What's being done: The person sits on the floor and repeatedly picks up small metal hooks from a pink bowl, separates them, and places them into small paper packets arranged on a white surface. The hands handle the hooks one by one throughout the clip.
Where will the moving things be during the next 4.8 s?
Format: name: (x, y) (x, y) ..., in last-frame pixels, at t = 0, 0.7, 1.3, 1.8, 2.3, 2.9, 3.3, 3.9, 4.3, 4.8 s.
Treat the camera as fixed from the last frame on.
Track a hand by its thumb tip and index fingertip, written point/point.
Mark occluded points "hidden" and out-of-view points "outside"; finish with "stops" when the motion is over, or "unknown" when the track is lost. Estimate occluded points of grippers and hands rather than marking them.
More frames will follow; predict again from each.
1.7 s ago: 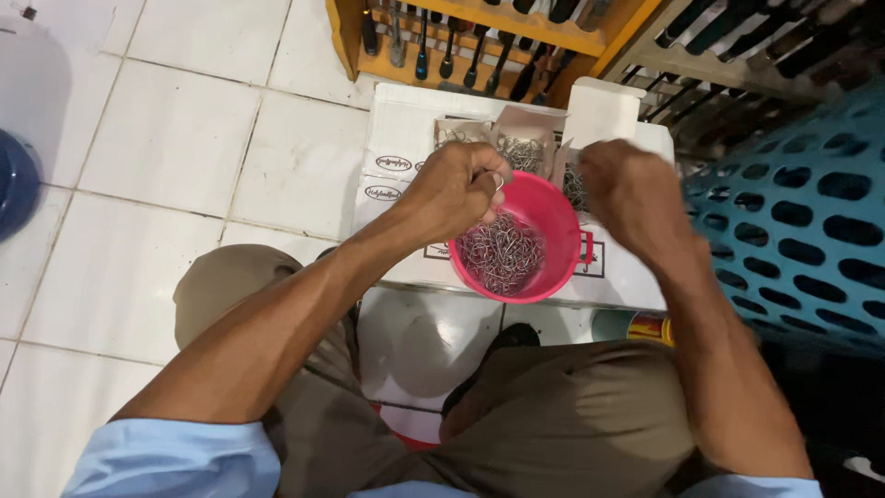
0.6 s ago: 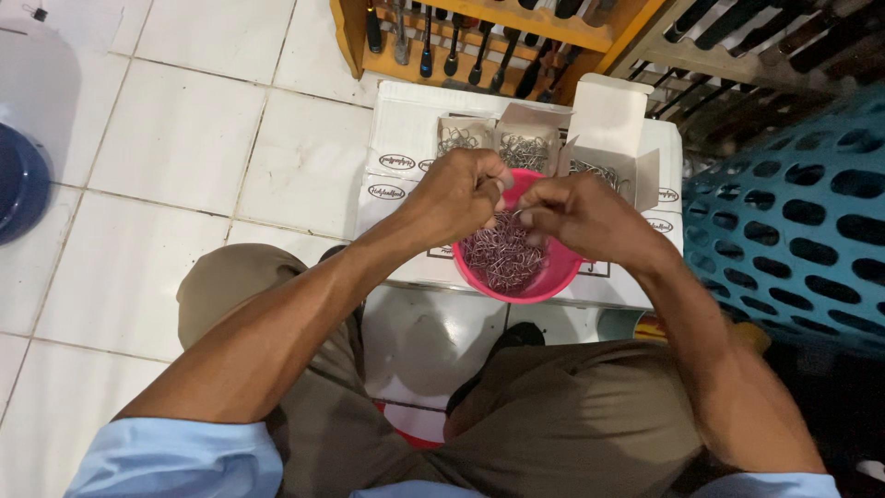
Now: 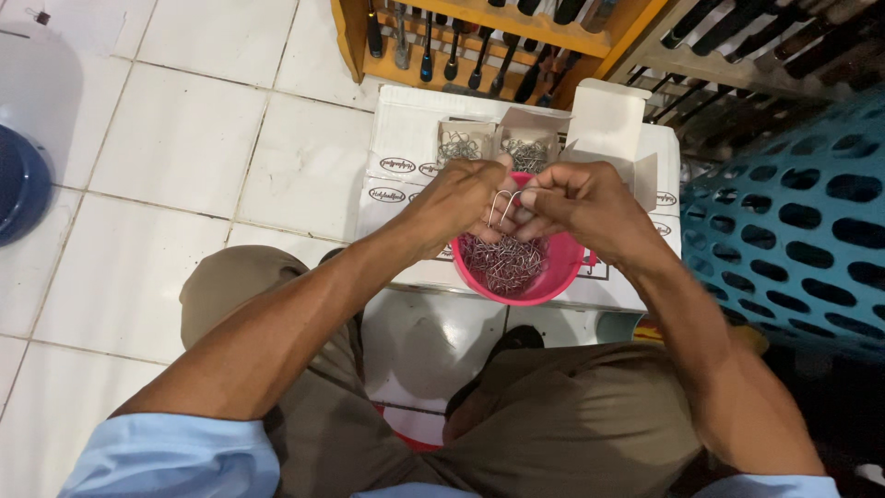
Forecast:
silver fishing hook: (496, 205) (496, 206) (496, 205) (492, 180) (482, 166) (485, 165) (487, 169) (496, 179) (497, 190) (499, 203)
silver fishing hook: (510, 203) (507, 205) (507, 204) (558, 164) (577, 148) hidden hidden hidden hidden hidden
left hand: (507, 159)/(519, 186) (510, 153)/(516, 192) (507, 154)/(517, 195) (495, 132)/(510, 167) (487, 119)/(507, 154) (489, 120)/(508, 150) (492, 128)/(510, 155) (495, 155)/(513, 169) (507, 205)/(512, 208) (512, 214)/(519, 220)
right hand: (521, 198)/(519, 200) (514, 202)/(511, 203) (514, 201)/(510, 200) (574, 158)/(568, 161) (585, 152)/(586, 148) (537, 190)/(524, 182) (510, 247)/(508, 249) (546, 207)/(530, 201) (542, 215)/(527, 200) (534, 219)/(526, 215)

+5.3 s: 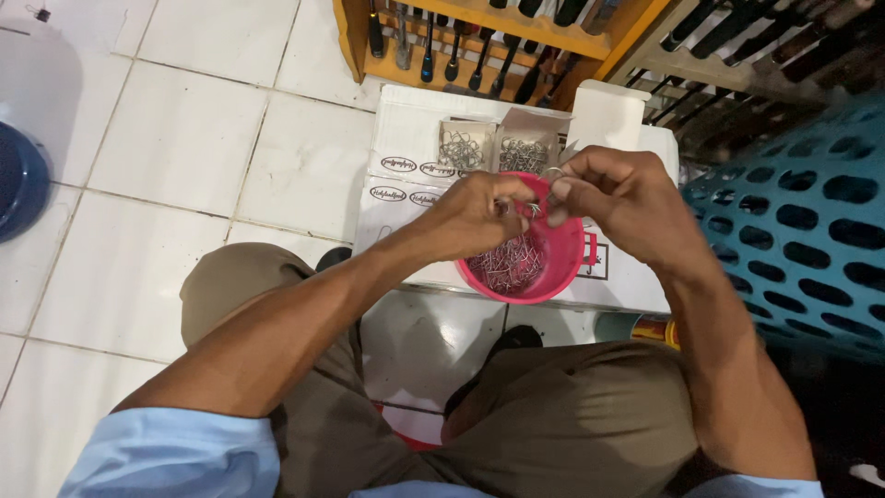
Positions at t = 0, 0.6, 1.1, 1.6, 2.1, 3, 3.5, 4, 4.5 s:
silver fishing hook: (514, 205) (518, 197) (527, 199) (536, 202) (539, 193) (540, 201) (542, 197) (536, 182) (535, 197)
silver fishing hook: (550, 177) (567, 180) (554, 193) (567, 178) (580, 176) (580, 178) (575, 193) (571, 199) (582, 202)
small tangled metal hook: (534, 209) (538, 200) (538, 216) (545, 197) (554, 211) (545, 203) (548, 213) (545, 203) (556, 214)
left hand: (522, 224)/(539, 212) (514, 205)/(523, 209) (505, 238)/(516, 246) (530, 221)/(538, 236) (525, 204)/(528, 228) (530, 213)/(543, 224) (533, 207)/(544, 223) (527, 184)/(539, 201) (527, 203)/(537, 221)
right hand: (555, 192)/(549, 191) (565, 196)/(566, 200) (564, 197)/(560, 201) (576, 187)/(573, 187) (583, 196)/(581, 200) (579, 195)/(580, 202) (584, 200)/(579, 200) (580, 208)/(575, 209) (592, 195)/(579, 193)

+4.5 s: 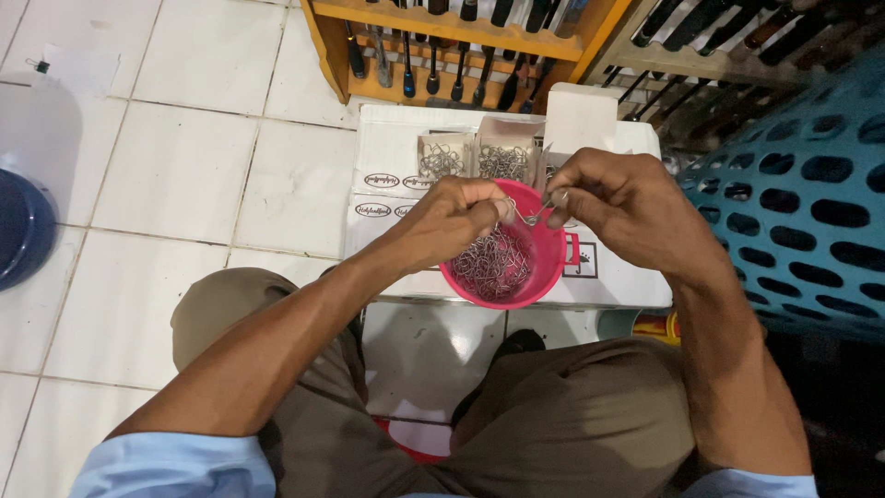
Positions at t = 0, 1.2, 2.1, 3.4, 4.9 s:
silver fishing hook: (549, 205) (551, 205) (545, 197) (619, 164) hidden
left hand: (499, 210)/(510, 226) (510, 222)/(517, 232) (492, 209)/(499, 223) (489, 254)/(491, 259) (476, 193)/(489, 211)
right hand: (557, 197)/(545, 197) (546, 199)/(536, 197) (543, 208)/(532, 206) (625, 168)/(621, 175) (514, 225)/(496, 230)

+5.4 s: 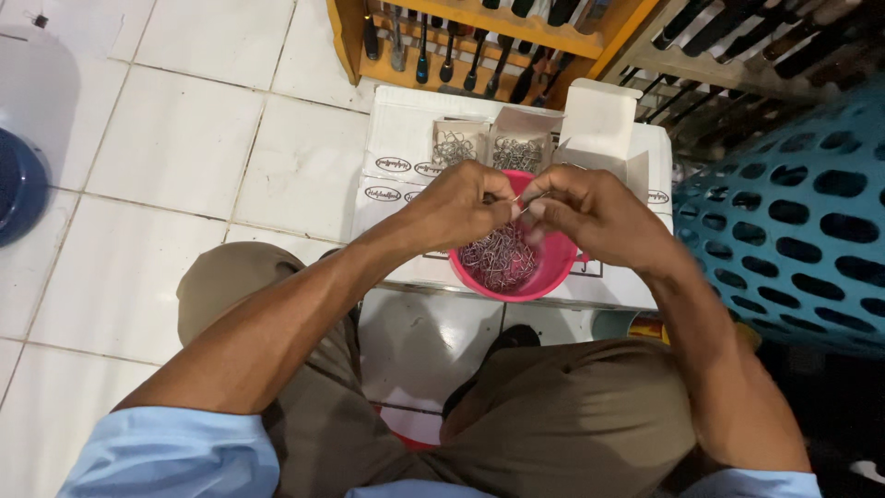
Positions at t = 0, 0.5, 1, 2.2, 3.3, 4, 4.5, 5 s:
silver fishing hook: (509, 202) (498, 201) (488, 201) hidden hidden hidden (500, 200) (478, 208)
silver fishing hook: (523, 205) (523, 202) (507, 204) (552, 143) hidden hidden hidden hidden
left hand: (506, 212)/(514, 221) (507, 202)/(518, 212) (502, 135)/(516, 170) (479, 165)/(489, 150) (473, 173)/(493, 157) (484, 186)/(501, 180) (496, 207)/(507, 214) (487, 159)/(500, 184)
right hand: (530, 209)/(515, 201) (527, 212)/(530, 204) (523, 215)/(519, 214) (566, 146)/(559, 140) (493, 232)/(508, 232) (520, 220)/(514, 229) (518, 207)/(512, 213) (517, 193)/(517, 189)

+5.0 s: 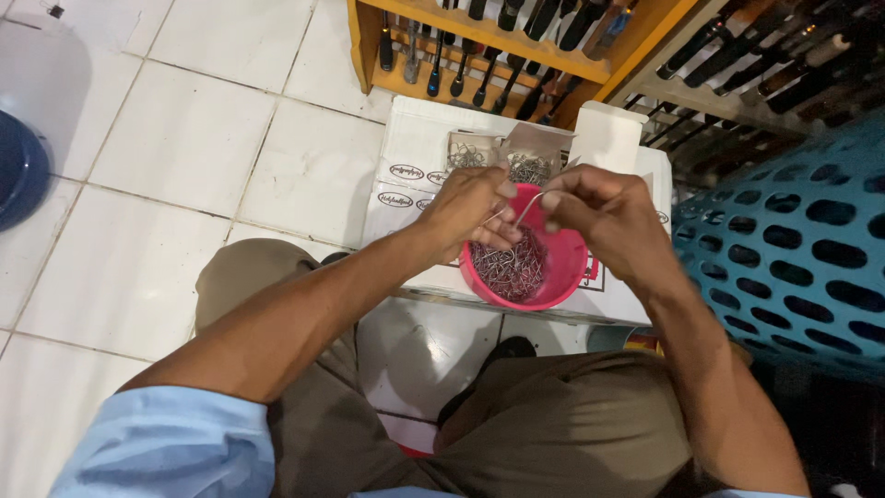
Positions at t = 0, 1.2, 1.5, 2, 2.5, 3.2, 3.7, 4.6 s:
silver fishing hook: (530, 205) (541, 199) (617, 177) hidden hidden hidden hidden hidden
left hand: (507, 169)/(515, 194) (524, 177)/(527, 213) (520, 244)/(521, 251) (479, 261)/(480, 257) (476, 258)/(475, 251) (476, 240)/(481, 242) (484, 233)/(496, 238) (511, 230)/(528, 225)
right hand: (538, 201)/(537, 198) (562, 192)/(556, 187) (634, 174)/(622, 167) (550, 237)/(537, 229) (496, 250)/(504, 249) (508, 250)/(521, 257) (519, 264)/(516, 255) (534, 230)/(521, 228)

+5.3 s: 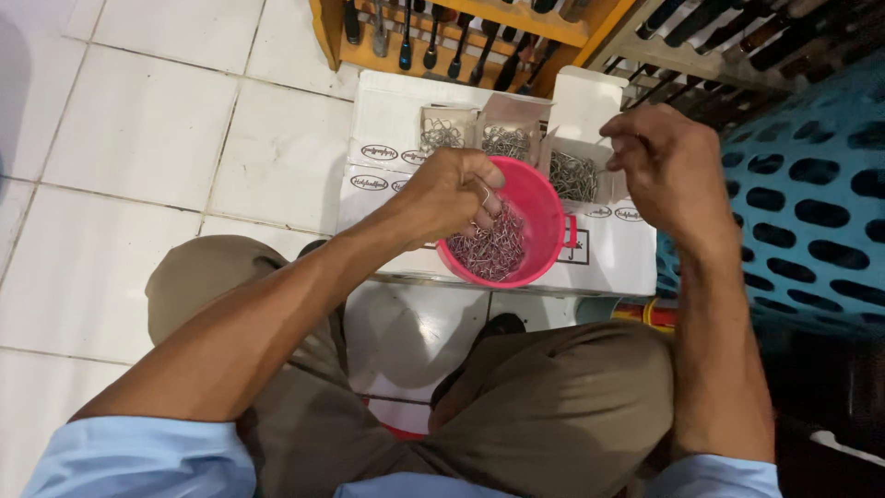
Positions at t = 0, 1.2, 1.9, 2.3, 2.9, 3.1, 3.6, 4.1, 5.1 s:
silver fishing hook: (485, 194) (479, 185) (487, 200) (491, 208) (492, 199) (492, 196) (493, 197) (477, 201) (476, 168)
silver fishing hook: hidden hidden (517, 202) (517, 198) (518, 205) (506, 200) (511, 210) (490, 199) (543, 132)
left hand: (469, 200)/(503, 189) (475, 187)/(499, 183) (476, 186)/(493, 186) (493, 217)/(502, 214) (489, 202)/(497, 211) (486, 201)/(494, 209) (489, 200)/(494, 207) (490, 139)/(499, 186) (486, 163)/(488, 161)
right hand: (627, 136)/(605, 135) (487, 229)/(493, 232) (528, 203)/(514, 208) (521, 196)/(511, 202) (529, 214)/(519, 219) (513, 206)/(497, 198) (526, 209)/(508, 201) (503, 196)/(498, 196) (559, 133)/(547, 131)

